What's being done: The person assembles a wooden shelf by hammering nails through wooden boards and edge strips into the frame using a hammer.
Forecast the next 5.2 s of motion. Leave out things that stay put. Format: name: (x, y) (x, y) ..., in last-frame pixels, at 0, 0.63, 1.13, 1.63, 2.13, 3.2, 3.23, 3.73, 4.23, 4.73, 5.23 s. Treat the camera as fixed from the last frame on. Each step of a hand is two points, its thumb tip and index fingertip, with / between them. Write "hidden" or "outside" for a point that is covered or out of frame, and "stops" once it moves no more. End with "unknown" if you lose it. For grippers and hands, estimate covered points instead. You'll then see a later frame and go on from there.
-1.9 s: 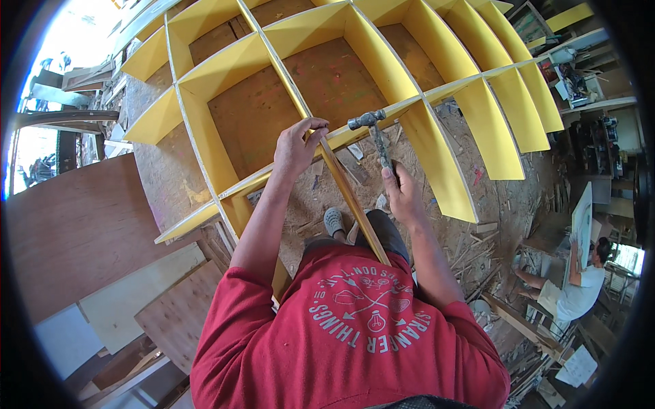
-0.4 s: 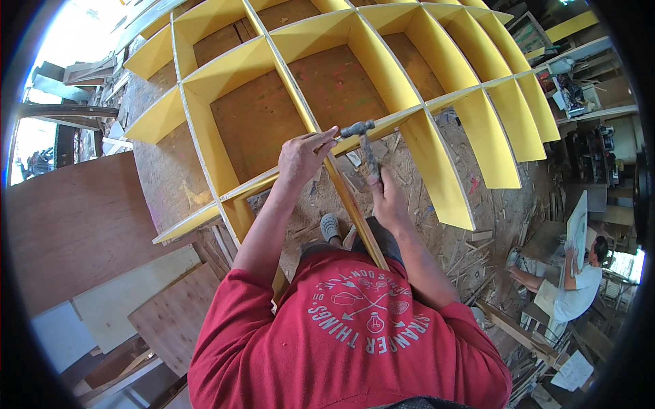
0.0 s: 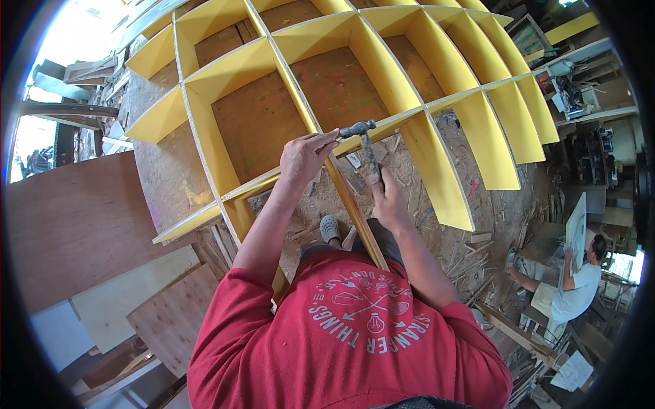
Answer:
ball-peen hammer: (368, 152) (409, 144) (374, 151) (355, 167) (385, 152) (374, 151) (375, 150) (374, 150) (367, 152) (395, 146) (373, 149)
left hand: (338, 145)/(338, 129) (320, 143)/(310, 136) (327, 146)/(314, 150) (326, 147)/(317, 149) (325, 144)/(316, 137) (326, 137)/(326, 137) (325, 136)/(325, 135) (332, 139)/(331, 136) (334, 142)/(331, 139) stops
right hand: (374, 175)/(375, 172) (404, 168)/(399, 158) (384, 182)/(390, 158) (368, 195)/(370, 171) (386, 181)/(393, 167) (379, 179)/(386, 170) (379, 179)/(384, 169) (378, 179)/(385, 165) (374, 176)/(377, 167) (387, 170)/(384, 172) (377, 175)/(374, 179)

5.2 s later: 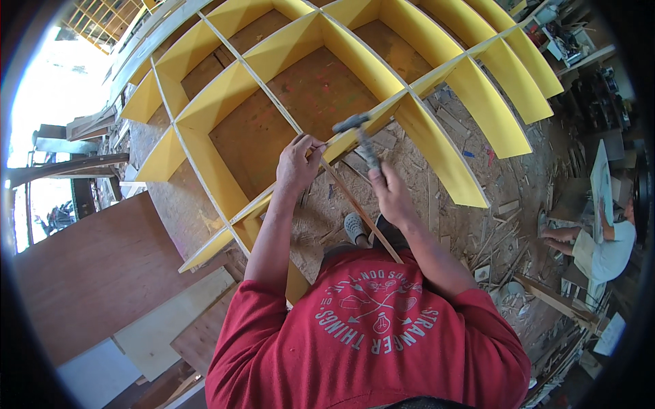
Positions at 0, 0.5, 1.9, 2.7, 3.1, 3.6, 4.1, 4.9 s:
ball-peen hammer: (364, 144) (398, 136) (363, 150) (359, 152) (357, 152) (374, 141) (387, 140) (361, 150)
left hand: (322, 148)/(320, 146) (303, 146)/(298, 140) (333, 168)/(309, 134) (320, 155)/(284, 121) (321, 153)/(288, 125) (320, 154)/(289, 124) (320, 154)/(290, 125) (299, 150)/(286, 126)
right hand: (374, 169)/(373, 174) (395, 168)/(389, 161) (371, 179)/(373, 179) (368, 182)/(372, 177) (367, 181)/(373, 176) (375, 177)/(376, 177) (383, 172)/(384, 169) (373, 182)/(370, 181)

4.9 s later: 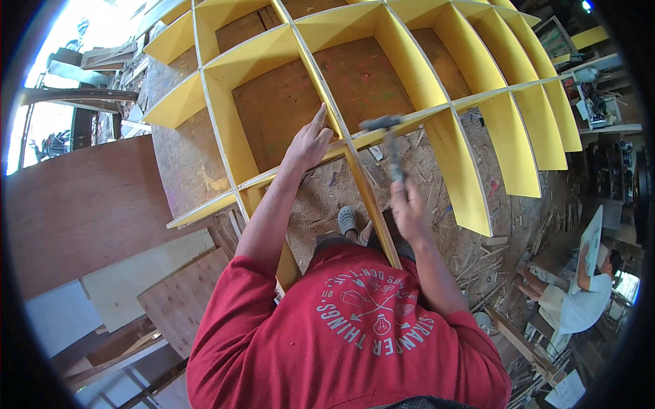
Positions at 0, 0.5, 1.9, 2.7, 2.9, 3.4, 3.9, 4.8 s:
ball-peen hammer: (392, 149) (418, 150) (383, 151) (383, 153) (408, 145) (377, 152) (371, 152) (421, 146)
left hand: (329, 132)/(321, 104) (330, 130)/(325, 106) (312, 123)/(307, 95) (312, 123)/(309, 95) (311, 123)/(307, 95) (312, 123)/(306, 94) (309, 122)/(305, 95) (351, 136)/(331, 133)
right hand: (396, 184)/(392, 182) (407, 175)/(406, 175) (393, 180)/(387, 184) (391, 181)/(387, 179) (399, 178)/(393, 180) (392, 179)/(393, 183) (392, 185)/(393, 155) (422, 182)/(429, 168)

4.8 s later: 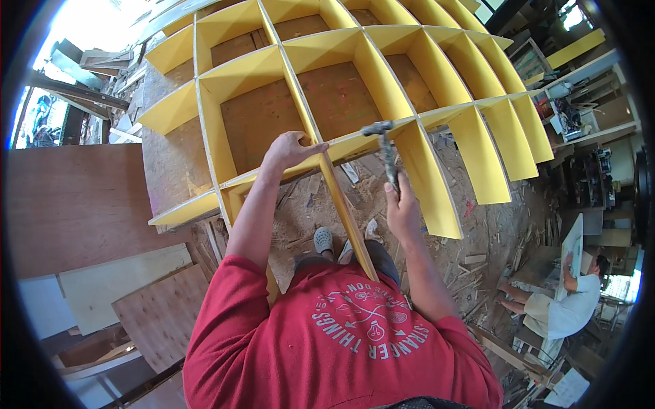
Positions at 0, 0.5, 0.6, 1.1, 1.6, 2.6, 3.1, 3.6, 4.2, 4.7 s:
ball-peen hammer: (387, 152) (457, 195) (455, 202) (465, 204) (471, 188) (461, 178) (457, 160) (457, 166) (449, 127) (455, 122)
small metal nail: hidden hidden hidden hidden (404, 163) (400, 105) (405, 110) (408, 113) (414, 115) (415, 114)
left hand: (324, 147)/(307, 146) (307, 137)/(295, 132) (298, 135)/(294, 128) (401, 231)/(401, 214) (403, 165)/(402, 160) (401, 106)/(398, 104) (409, 113)/(403, 110) (408, 112)/(405, 108) (412, 118)/(409, 110) (412, 118)/(411, 106)
right hand: (389, 184)/(396, 173) (457, 223)/(464, 212) (457, 228)/(462, 218) (465, 227)/(464, 228) (471, 211)/(471, 212) (462, 200)/(465, 203) (460, 183)/(463, 185) (460, 189)/(462, 191) (456, 154)/(455, 153) (453, 146)/(453, 138)

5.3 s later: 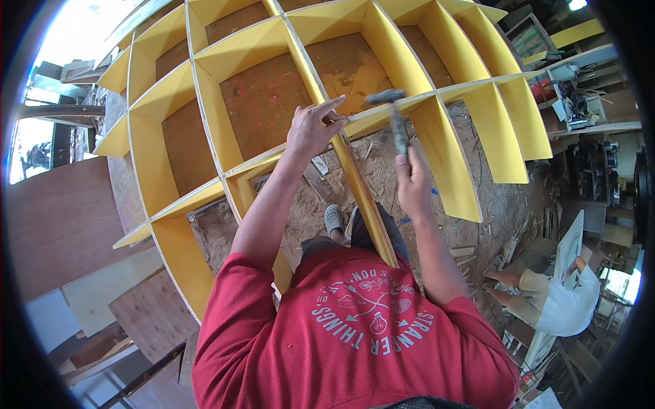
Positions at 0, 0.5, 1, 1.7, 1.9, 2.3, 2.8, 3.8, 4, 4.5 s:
ball-peen hammer: (396, 123) (411, 134) (389, 132) (378, 136) (441, 127) (445, 129) (372, 138) (372, 139) (443, 133) (381, 130)
left hand: (344, 122)/(344, 100) (341, 149)/(330, 136) (372, 178)/(356, 163) (371, 179)/(354, 169) (335, 148)/(322, 132) (320, 142)/(310, 136) (321, 141)/(309, 138) (323, 136)/(317, 131) (323, 138)/(316, 131) (317, 140)/(311, 126)
right hand: (395, 159)/(398, 150) (407, 167)/(409, 160) (394, 163)/(398, 155) (391, 165)/(398, 154) (418, 156)/(413, 154) (412, 157)/(407, 158) (391, 168)/(393, 154) (391, 165)/(394, 166) (425, 151)/(417, 154) (392, 159)/(391, 161)

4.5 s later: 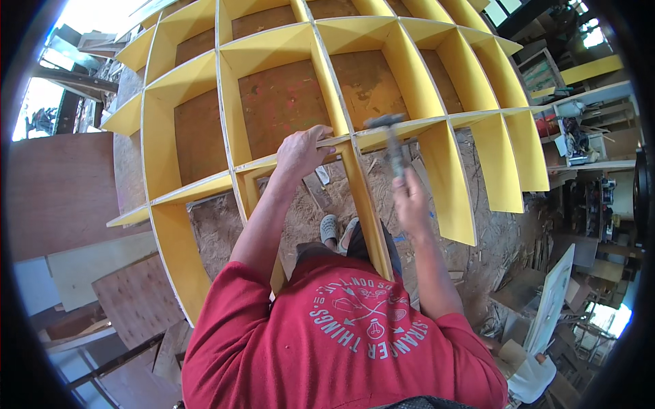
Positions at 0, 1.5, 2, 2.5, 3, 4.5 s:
ball-peen hammer: (394, 147) (454, 121) (378, 147) (368, 145) (418, 150) (512, 230)
left hand: (331, 148)/(326, 133) (328, 149)/(324, 121) (328, 147)/(330, 125) (329, 146)/(332, 133) (345, 129)/(323, 138) (436, 209)/(435, 189)
right hand: (401, 176)/(399, 178) (434, 170)/(451, 146) (396, 181)/(398, 151) (390, 185)/(392, 154) (418, 187)/(434, 160) (509, 249)/(510, 243)

